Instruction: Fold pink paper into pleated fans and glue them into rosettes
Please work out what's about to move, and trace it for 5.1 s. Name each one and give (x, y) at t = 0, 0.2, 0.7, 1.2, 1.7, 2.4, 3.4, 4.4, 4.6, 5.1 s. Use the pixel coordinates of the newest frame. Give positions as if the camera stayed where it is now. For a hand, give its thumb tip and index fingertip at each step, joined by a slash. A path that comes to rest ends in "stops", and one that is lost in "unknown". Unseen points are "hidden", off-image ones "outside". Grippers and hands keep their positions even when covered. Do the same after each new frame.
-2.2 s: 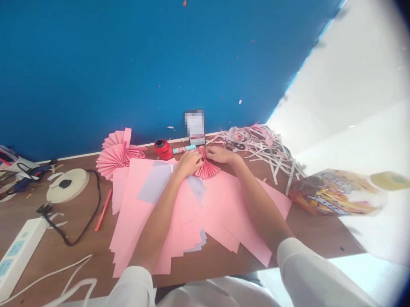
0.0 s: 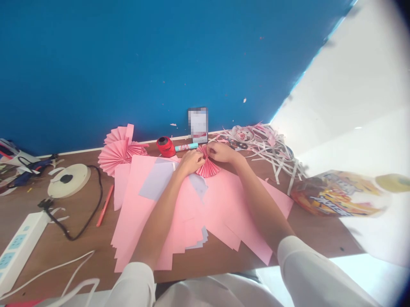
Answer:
small pink pleated paper fan: (207, 161) (207, 162) (208, 161) (209, 160) (208, 160) (208, 161) (208, 161) (209, 159) (210, 159) (212, 136)
left hand: (202, 159)/(200, 164) (202, 160)/(200, 164) (202, 160)/(200, 164) (202, 159)/(200, 163) (202, 159)/(201, 162) (202, 159)/(201, 163) (202, 161)/(199, 164) (197, 152)/(201, 151) (188, 151)/(194, 146) (187, 145)/(188, 140)
right hand: (212, 154)/(211, 155) (212, 155)/(211, 156) (211, 154)/(213, 155) (211, 151)/(211, 153) (214, 152)/(210, 153) (210, 154)/(212, 156) (211, 154)/(213, 155) (204, 157)/(216, 158) (208, 160)/(216, 160) (216, 137)/(213, 138)

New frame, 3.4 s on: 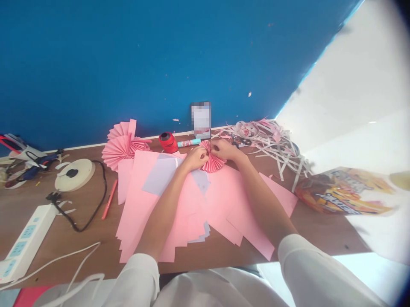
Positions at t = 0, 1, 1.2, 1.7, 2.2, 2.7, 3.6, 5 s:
small pink pleated paper fan: (211, 157) (211, 155) (212, 155) (215, 131) (207, 138) (223, 118) (207, 136) (200, 145)
left hand: (204, 157)/(201, 160) (199, 148)/(203, 147) (191, 146)/(196, 141) (189, 141)/(190, 136) (194, 141)/(196, 147) (188, 143)/(189, 136) (203, 136)/(209, 132) (205, 146)/(202, 139)
right hand: (214, 150)/(215, 151) (207, 153)/(219, 154) (211, 156)/(218, 155) (219, 132)/(216, 134) (211, 140)/(211, 144) (223, 120)/(220, 120) (208, 137)/(207, 138) (232, 144)/(235, 139)

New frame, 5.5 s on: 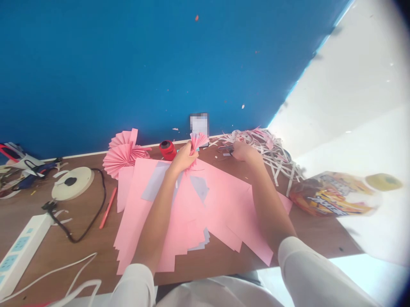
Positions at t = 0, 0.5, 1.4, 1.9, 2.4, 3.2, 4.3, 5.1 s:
small pink pleated paper fan: (195, 150) (189, 144) (188, 148) (188, 149) (191, 150) (196, 151) hidden (180, 143)
black-handled scissors: (231, 148) (230, 148) (231, 140) (222, 134) (204, 139) stops
left hand: (197, 152)/(197, 146) (191, 140)/(192, 143) (195, 151)/(191, 141) (188, 140)/(190, 141) unknown
right hand: (236, 156)/(233, 149) (233, 152)/(235, 145) (230, 140)/(239, 129) (221, 140)/(221, 132) (199, 146)/(204, 138) (201, 148)/(203, 140) (203, 147)/(204, 140) (200, 144)/(202, 143)

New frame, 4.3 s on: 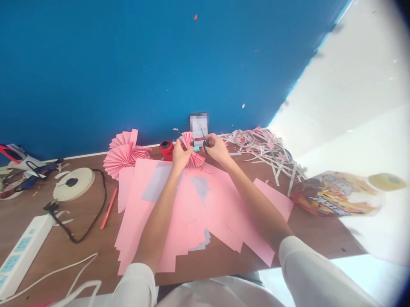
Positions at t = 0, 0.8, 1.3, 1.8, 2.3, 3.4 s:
small pink pleated paper fan: hidden (180, 144) (182, 145) (183, 144) (180, 144) (200, 155)
black-handled scissors: (205, 140) (204, 142) (209, 134) (208, 145) (203, 145) (218, 134)
right hand: (203, 148)/(204, 140) (200, 145)/(202, 143) (203, 141)/(206, 135) (204, 152)/(206, 140) (201, 155)/(199, 141) (221, 142)/(218, 134)

